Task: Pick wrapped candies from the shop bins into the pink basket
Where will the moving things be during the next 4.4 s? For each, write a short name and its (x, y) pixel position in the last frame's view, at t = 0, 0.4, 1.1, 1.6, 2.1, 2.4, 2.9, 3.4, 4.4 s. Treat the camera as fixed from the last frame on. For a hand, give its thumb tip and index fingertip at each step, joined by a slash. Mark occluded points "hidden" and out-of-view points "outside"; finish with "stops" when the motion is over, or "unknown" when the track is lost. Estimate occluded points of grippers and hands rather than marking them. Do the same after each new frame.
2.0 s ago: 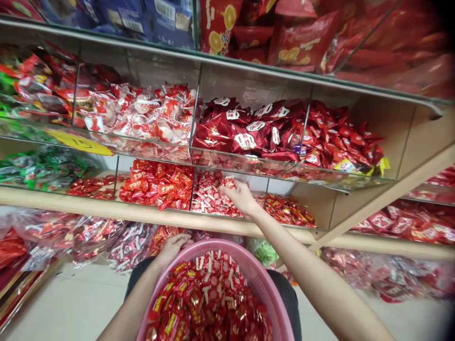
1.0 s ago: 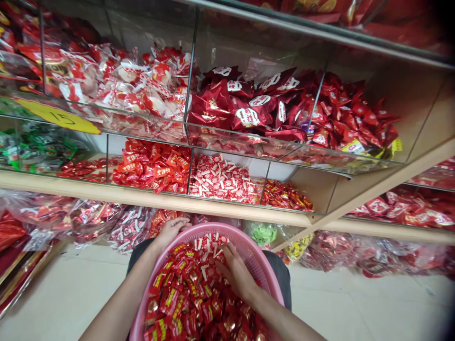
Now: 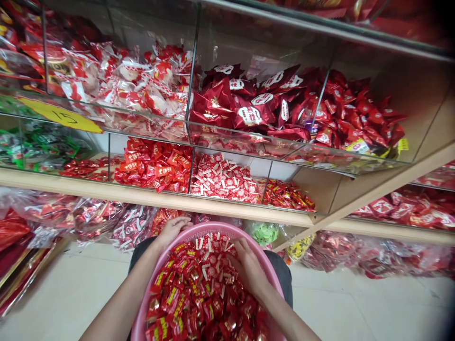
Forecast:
pink plastic basket: (210, 291) (210, 291) (210, 292) (210, 292) (210, 290) (210, 287) (213, 281) (212, 272) (212, 273)
right hand: (233, 257)/(226, 248) (232, 277)/(220, 274) (233, 271)/(220, 264) (227, 266)/(223, 256) (227, 266)/(209, 252) (223, 265)/(208, 248) (229, 211)/(227, 196) (231, 194)/(232, 181) (232, 194)/(230, 185)

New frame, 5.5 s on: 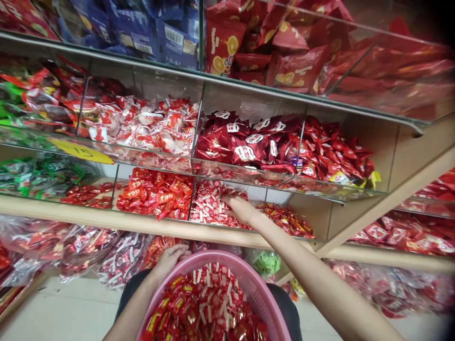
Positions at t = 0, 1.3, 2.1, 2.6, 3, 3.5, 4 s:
pink plastic basket: (212, 311) (209, 325) (208, 324) (210, 324) (209, 320) (211, 318) (212, 316)
right hand: (228, 212)/(221, 204) (228, 298)/(219, 284) (208, 275)/(203, 254) (223, 272)/(218, 253) (220, 281)/(217, 260) (241, 235)/(235, 233) (254, 222)/(254, 226)

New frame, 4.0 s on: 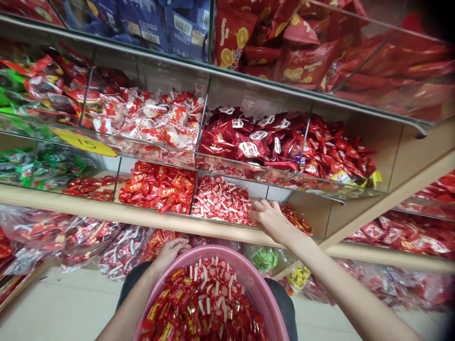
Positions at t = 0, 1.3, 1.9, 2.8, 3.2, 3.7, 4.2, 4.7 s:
handful of red-and-white wrapped candies: hidden hidden hidden hidden hidden (243, 200) (217, 260) (210, 279)
right hand: (255, 218)/(254, 221) (244, 211)/(240, 207) (250, 213)/(244, 207) (234, 216)/(233, 210) (248, 204)/(244, 198) (245, 213)/(243, 210) (216, 272)/(216, 257) (206, 295)/(207, 272)

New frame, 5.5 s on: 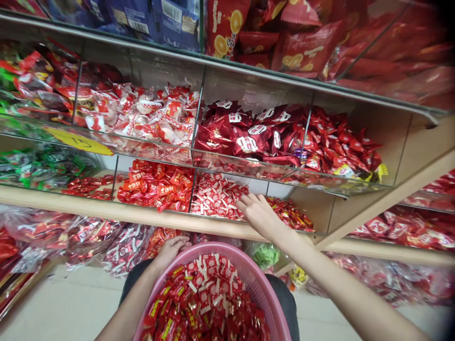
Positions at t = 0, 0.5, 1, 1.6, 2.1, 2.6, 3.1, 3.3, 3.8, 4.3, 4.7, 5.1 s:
pink plastic basket: (210, 305) (211, 302) (211, 301) (211, 300) (212, 300) (211, 298) (210, 304) (211, 306) (211, 304) (211, 300) (212, 295) (213, 294)
handful of red-and-white wrapped candies: hidden hidden hidden hidden hidden (241, 194) (237, 195) (214, 249) (206, 280) hidden hidden hidden
right hand: (243, 210)/(240, 211) (249, 203)/(245, 204) (238, 203)/(239, 204) (245, 205)/(238, 205) (245, 197)/(238, 187) (247, 198)/(243, 195) (237, 210)/(237, 207) (218, 255)/(219, 248) (200, 288)/(209, 273) (231, 212)/(216, 205) (226, 215)/(215, 208) (230, 208)/(227, 202)

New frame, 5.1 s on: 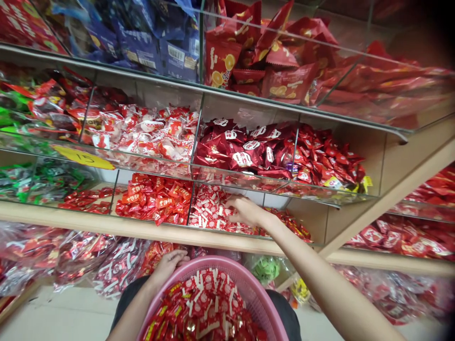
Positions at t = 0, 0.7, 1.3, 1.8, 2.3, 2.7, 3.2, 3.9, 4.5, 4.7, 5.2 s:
pink plastic basket: (212, 314) (212, 313) (211, 313) (211, 314) (211, 314) (212, 316) (211, 316) (211, 324) (208, 331) (209, 333) outside
handful of red-and-white wrapped candies: hidden hidden hidden hidden hidden hidden (239, 216) (241, 218) (216, 289) (216, 289) hidden
right hand: (228, 220)/(226, 214) (219, 225)/(217, 222) (222, 210)/(223, 205) (237, 213)/(237, 205) (243, 214)/(239, 206) (240, 214)/(236, 209) (241, 221)/(239, 215) (240, 218)/(241, 216) (217, 294)/(215, 291) (217, 292)/(214, 288) (223, 328)/(217, 319)

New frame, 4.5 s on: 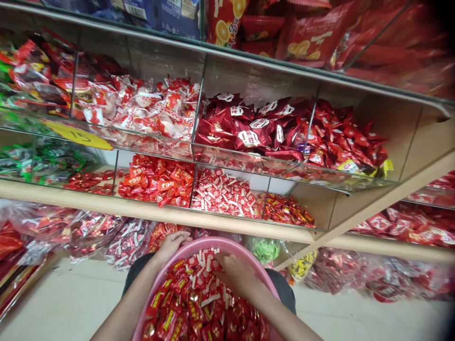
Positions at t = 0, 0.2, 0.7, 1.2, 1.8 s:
right hand: (218, 271)/(216, 268) (218, 269)/(215, 266) (223, 300)/(218, 291) (218, 289)/(217, 281) (217, 214)/(211, 208)

